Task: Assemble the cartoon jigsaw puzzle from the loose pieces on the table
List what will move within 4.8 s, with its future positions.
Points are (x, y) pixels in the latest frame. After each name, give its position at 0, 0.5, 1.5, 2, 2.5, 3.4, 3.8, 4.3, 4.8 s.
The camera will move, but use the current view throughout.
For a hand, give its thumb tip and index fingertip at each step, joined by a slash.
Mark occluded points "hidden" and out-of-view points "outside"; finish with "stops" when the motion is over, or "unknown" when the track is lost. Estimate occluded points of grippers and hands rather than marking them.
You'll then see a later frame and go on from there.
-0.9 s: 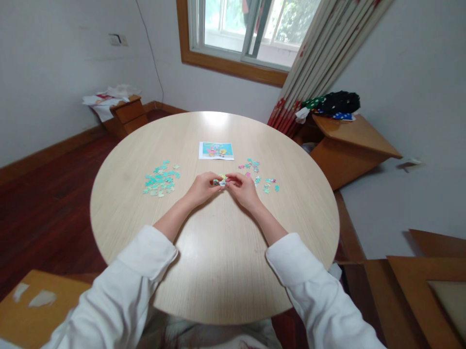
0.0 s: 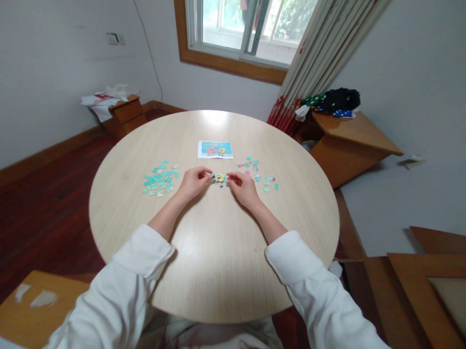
left hand: (212, 176)/(213, 176) (215, 180)/(215, 180) (216, 184)/(216, 185) (217, 184)/(217, 185) (215, 186)/(217, 188) (214, 184)/(218, 182) (213, 184)/(218, 183) (214, 185)/(215, 187) (212, 185)/(214, 188)
right hand: (228, 182)/(225, 176) (226, 185)/(222, 182) (225, 188)/(220, 186) (224, 188)/(217, 186) (225, 187)/(217, 186) (225, 187)/(217, 186) (226, 186)/(219, 185) (233, 180)/(227, 179) (252, 176)/(247, 169)

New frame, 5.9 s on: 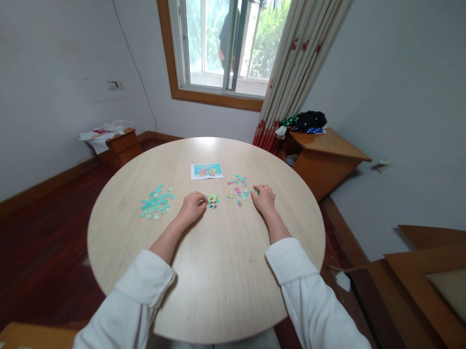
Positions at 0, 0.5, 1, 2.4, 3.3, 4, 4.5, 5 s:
teal and pink puzzle piece: (240, 203) (240, 203) (238, 203) (236, 201) (234, 200) (227, 201) stops
left hand: (203, 204)/(208, 205) (205, 203)/(208, 204) (205, 203)/(208, 204) (207, 208)/(217, 210) (205, 207)/(214, 208) (204, 200)/(211, 200) (204, 201)/(211, 201) (213, 204)/(214, 204)
right hand: (253, 191)/(253, 188) (249, 191)/(245, 189) (238, 204)/(238, 203) (238, 206)/(237, 203) (235, 202)/(233, 201) (227, 200)/(223, 197) stops

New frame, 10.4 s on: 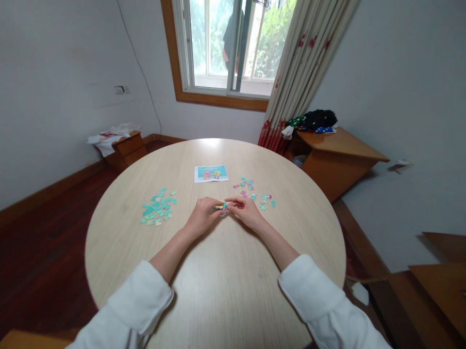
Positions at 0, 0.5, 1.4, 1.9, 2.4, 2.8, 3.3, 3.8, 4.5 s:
teal patterned puzzle piece: (221, 207) (214, 203) (208, 201) (210, 206) (211, 207) (212, 206) (217, 207) (222, 208) (222, 208)
left hand: (223, 211)/(225, 206) (217, 204)/(218, 202) (209, 203)/(209, 201) (211, 208)/(210, 207) (211, 211)/(212, 210) (211, 211)/(210, 210) (216, 209)/(216, 206) (221, 212)/(221, 209) (222, 213)/(221, 211)
right hand: (226, 208)/(223, 202) (226, 207)/(224, 201) (225, 208)/(223, 201) (225, 209)/(224, 202) (226, 209)/(223, 202) (225, 209)/(223, 202) (226, 207)/(222, 206) (225, 208)/(224, 213) (224, 209)/(225, 213)

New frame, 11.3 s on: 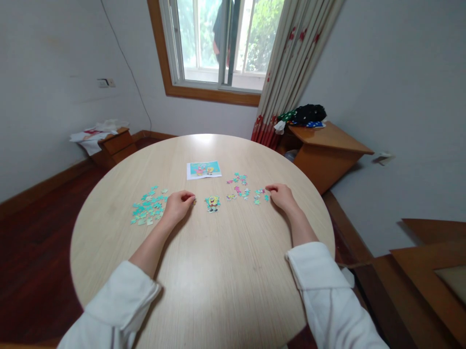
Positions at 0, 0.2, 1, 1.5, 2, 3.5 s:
right hand: (273, 191)/(265, 189) (265, 191)/(262, 189) (268, 192)/(264, 189) (269, 190)/(265, 185) (260, 187)/(255, 182) (265, 188)/(264, 181)

